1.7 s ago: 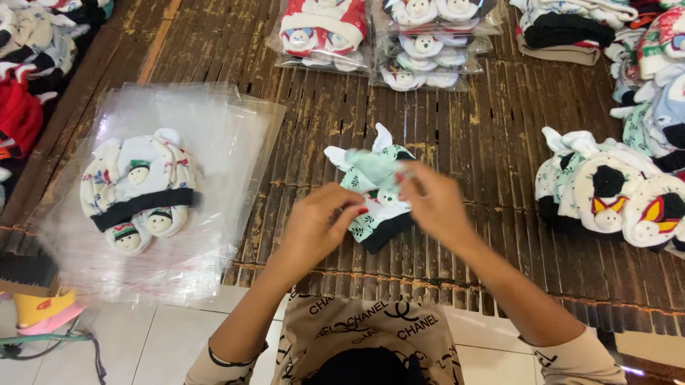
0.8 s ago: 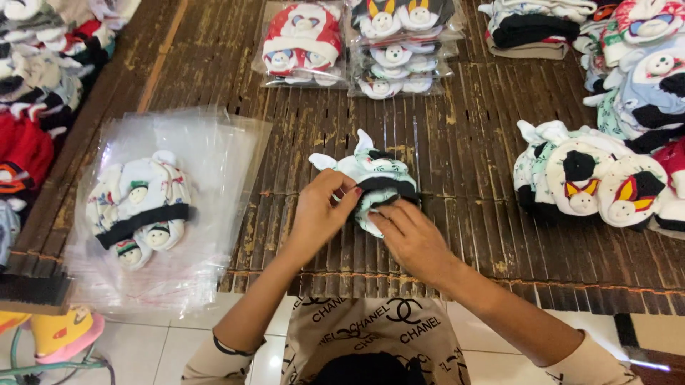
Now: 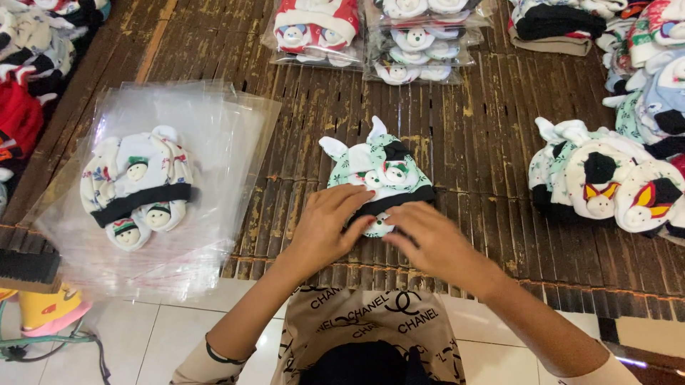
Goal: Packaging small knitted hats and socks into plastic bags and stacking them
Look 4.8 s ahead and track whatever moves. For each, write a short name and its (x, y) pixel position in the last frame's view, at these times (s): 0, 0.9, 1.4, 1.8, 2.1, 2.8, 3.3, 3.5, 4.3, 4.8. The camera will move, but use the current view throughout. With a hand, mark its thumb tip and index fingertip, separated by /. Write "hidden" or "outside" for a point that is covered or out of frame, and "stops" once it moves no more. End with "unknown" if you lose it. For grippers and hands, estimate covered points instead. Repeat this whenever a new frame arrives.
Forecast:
mint baby sock with bear face: (397, 169) (397, 169) (442, 145) (453, 192) (416, 203) (419, 210) (420, 214) (413, 211) (423, 212) (420, 207)
left hand: (367, 218)/(371, 194) (361, 228)/(376, 199) (389, 213)/(388, 192) (388, 191)/(388, 191) (387, 181)/(390, 178) (391, 209)/(403, 183) (398, 202)/(414, 181) (391, 203)/(412, 181) (383, 202)/(392, 186) (370, 214)/(387, 193)
right hand: (394, 232)/(383, 218) (410, 196)/(403, 182) (476, 144)/(468, 138) (488, 186)/(476, 181) (429, 222)/(427, 200) (420, 224)/(408, 203) (432, 222)/(425, 208) (426, 216)/(426, 211) (418, 236)/(411, 227) (389, 247)/(393, 243)

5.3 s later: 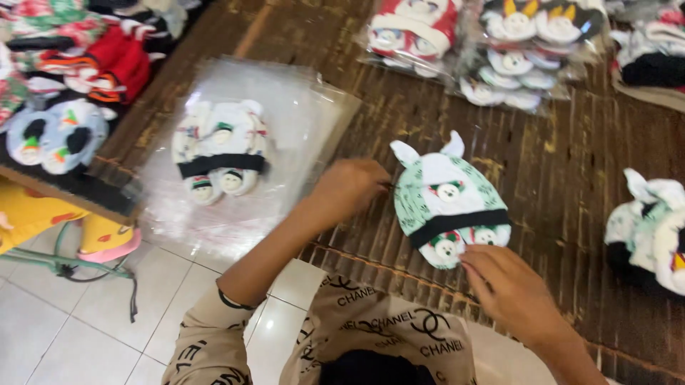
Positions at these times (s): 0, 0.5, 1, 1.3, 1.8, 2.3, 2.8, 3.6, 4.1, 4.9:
mint leaf-print hat with white ears: (447, 197) (447, 197) (447, 197) (447, 197) (451, 201) (484, 240) (494, 249) (600, 232) (499, 252) (466, 240)
mint baby sock with bear face: (443, 249) (443, 249) (443, 249) (443, 249) (447, 253) (510, 300) hidden hidden hidden hidden
mint baby sock with bear face: (486, 236) (486, 236) (486, 236) (487, 239) (489, 244) (553, 274) hidden hidden hidden hidden
clear plastic bag: hidden (301, 133) (339, 122) (381, 151) (392, 138) (418, 152) (419, 171) (411, 171) (409, 160) (419, 157)
left hand: (376, 191)/(382, 179) (303, 150)/(298, 150) (338, 139)/(334, 135) (402, 220)/(399, 166) (396, 175)/(398, 176) (464, 191)/(460, 187) (492, 248)/(494, 236) (446, 198)/(463, 194) (458, 201)/(463, 202) (481, 193)/(491, 183)
right hand: (470, 274)/(463, 257) (473, 268)/(465, 254) (357, 181)/(366, 157) (417, 163)/(416, 172) (482, 206)/(502, 204) (519, 230)/(528, 211) (503, 304)/(517, 257) (613, 296)/(632, 260) (521, 287)/(522, 261) (484, 277)/(488, 247)

